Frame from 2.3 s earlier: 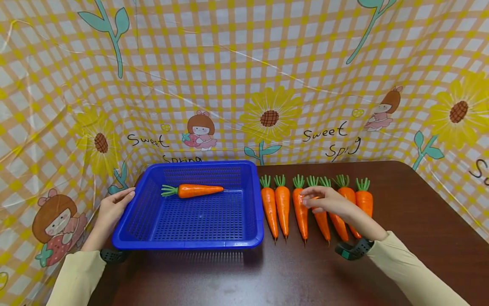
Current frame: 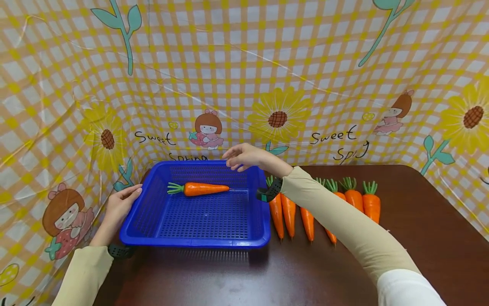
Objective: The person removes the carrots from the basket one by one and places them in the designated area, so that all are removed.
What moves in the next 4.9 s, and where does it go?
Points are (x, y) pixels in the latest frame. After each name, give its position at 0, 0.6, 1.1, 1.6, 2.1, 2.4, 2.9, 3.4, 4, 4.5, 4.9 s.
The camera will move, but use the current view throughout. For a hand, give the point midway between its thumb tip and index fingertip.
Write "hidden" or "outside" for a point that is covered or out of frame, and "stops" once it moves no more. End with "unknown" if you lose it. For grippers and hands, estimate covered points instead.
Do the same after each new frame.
right hand: (239, 160) (223, 166) (219, 172) (213, 175) (212, 181) (214, 181) (214, 185) (211, 191) (210, 194) (209, 196) (214, 198)

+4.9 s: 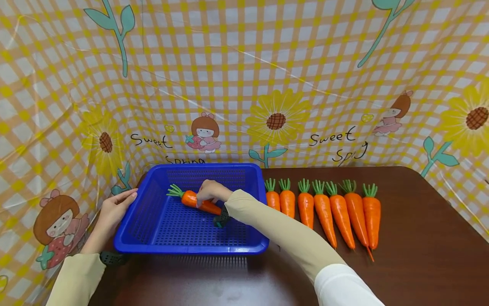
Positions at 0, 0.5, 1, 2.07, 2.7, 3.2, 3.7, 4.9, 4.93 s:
orange toy carrot with green top: (198, 202) (201, 204) (203, 206) (202, 206) (202, 206) (209, 202) (217, 201) (245, 192) (246, 192)
right hand: (212, 202) (216, 204) (219, 204) (218, 202) (216, 205) (222, 202) (229, 202) (257, 188) (259, 187)

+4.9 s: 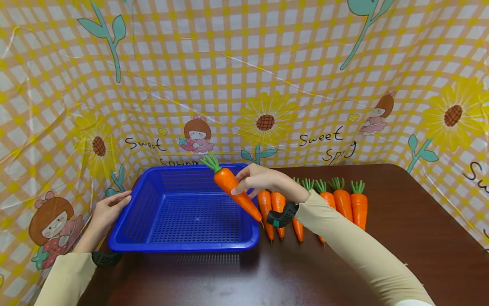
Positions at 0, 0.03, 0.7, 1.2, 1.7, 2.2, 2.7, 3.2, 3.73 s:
orange toy carrot with green top: (235, 190) (236, 189) (255, 190) (272, 193) (292, 193) (306, 199) (319, 203) (327, 204) (343, 201)
right hand: (247, 186) (248, 185) (268, 184) (284, 186) (304, 186) (318, 191) (331, 195) (340, 195) (355, 192)

